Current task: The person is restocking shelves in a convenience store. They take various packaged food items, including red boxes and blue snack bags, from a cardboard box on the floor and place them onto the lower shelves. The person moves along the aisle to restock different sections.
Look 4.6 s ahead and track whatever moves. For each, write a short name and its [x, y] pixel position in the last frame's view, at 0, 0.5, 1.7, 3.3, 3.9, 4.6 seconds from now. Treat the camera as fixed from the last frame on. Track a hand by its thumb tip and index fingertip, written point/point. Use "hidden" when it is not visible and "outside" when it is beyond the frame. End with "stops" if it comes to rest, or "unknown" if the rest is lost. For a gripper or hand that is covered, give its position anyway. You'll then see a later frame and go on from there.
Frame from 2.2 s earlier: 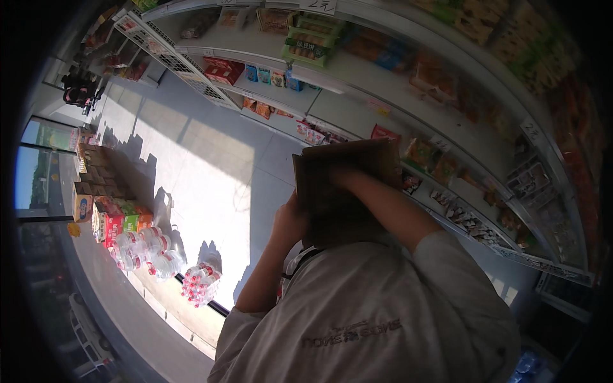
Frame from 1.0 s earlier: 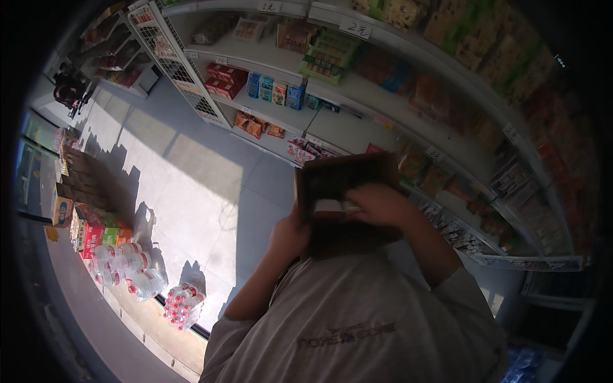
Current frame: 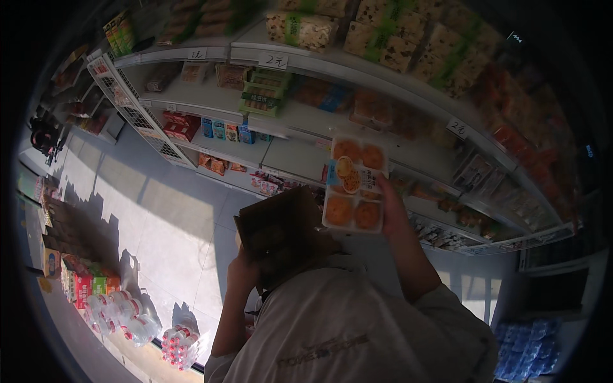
open brown cardboard box: [283, 235] [300, 224] [303, 229] [313, 221] [275, 219] [272, 222]
clear tray of round orange pastries: [355, 184] [413, 160] [414, 129] stops
sachima pack with green band: hidden hidden hidden hidden [385, 41] [371, 47]
left hand: [256, 256]/[248, 240] [271, 254]/[261, 232] [279, 256]/[263, 236] [272, 243]/[262, 218] [240, 250]/[230, 224] [239, 254]/[229, 228]
right hand: [381, 173]/[368, 174] [426, 154]/[416, 157] [418, 121]/[420, 116] [296, 221]/[289, 208] [382, 69]/[386, 24] [374, 66]/[368, 27]

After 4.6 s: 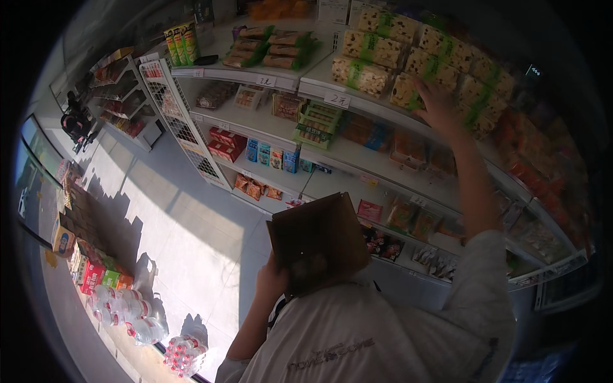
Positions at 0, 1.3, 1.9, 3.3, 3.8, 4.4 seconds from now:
open brown cardboard box: [318, 241] [313, 245] [342, 248] [282, 279] [290, 281] [282, 288]
left hand: [283, 268]/[276, 243] [280, 265]/[271, 242] [302, 268]/[295, 241] [279, 292]/[271, 290] [280, 298]/[275, 295] [274, 308]/[270, 305]
right hand: [416, 111]/[413, 77] [358, 152]/[361, 144] [311, 244]/[314, 238] [480, 133]/[485, 121] [469, 124]/[468, 112] [439, 157]/[441, 145]

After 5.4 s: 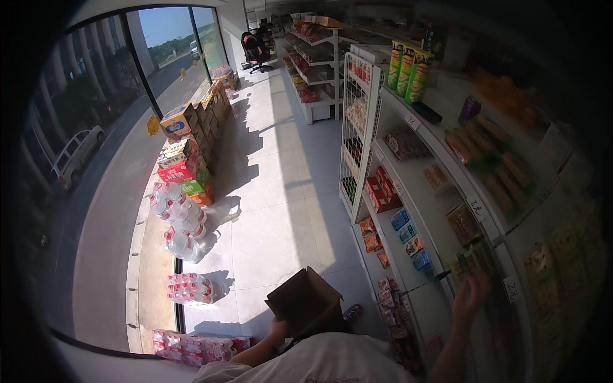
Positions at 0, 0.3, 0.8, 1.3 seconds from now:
open brown cardboard box: [305, 302] [310, 261] [348, 198] [356, 191]
left hand: [287, 319]/[287, 315] [292, 281]/[291, 276] [312, 202]/[316, 194] [323, 181]/[333, 177]
right hand: [467, 282]/[469, 278] [438, 220]/[438, 215] [422, 130]/[424, 120] [438, 128]/[445, 130]

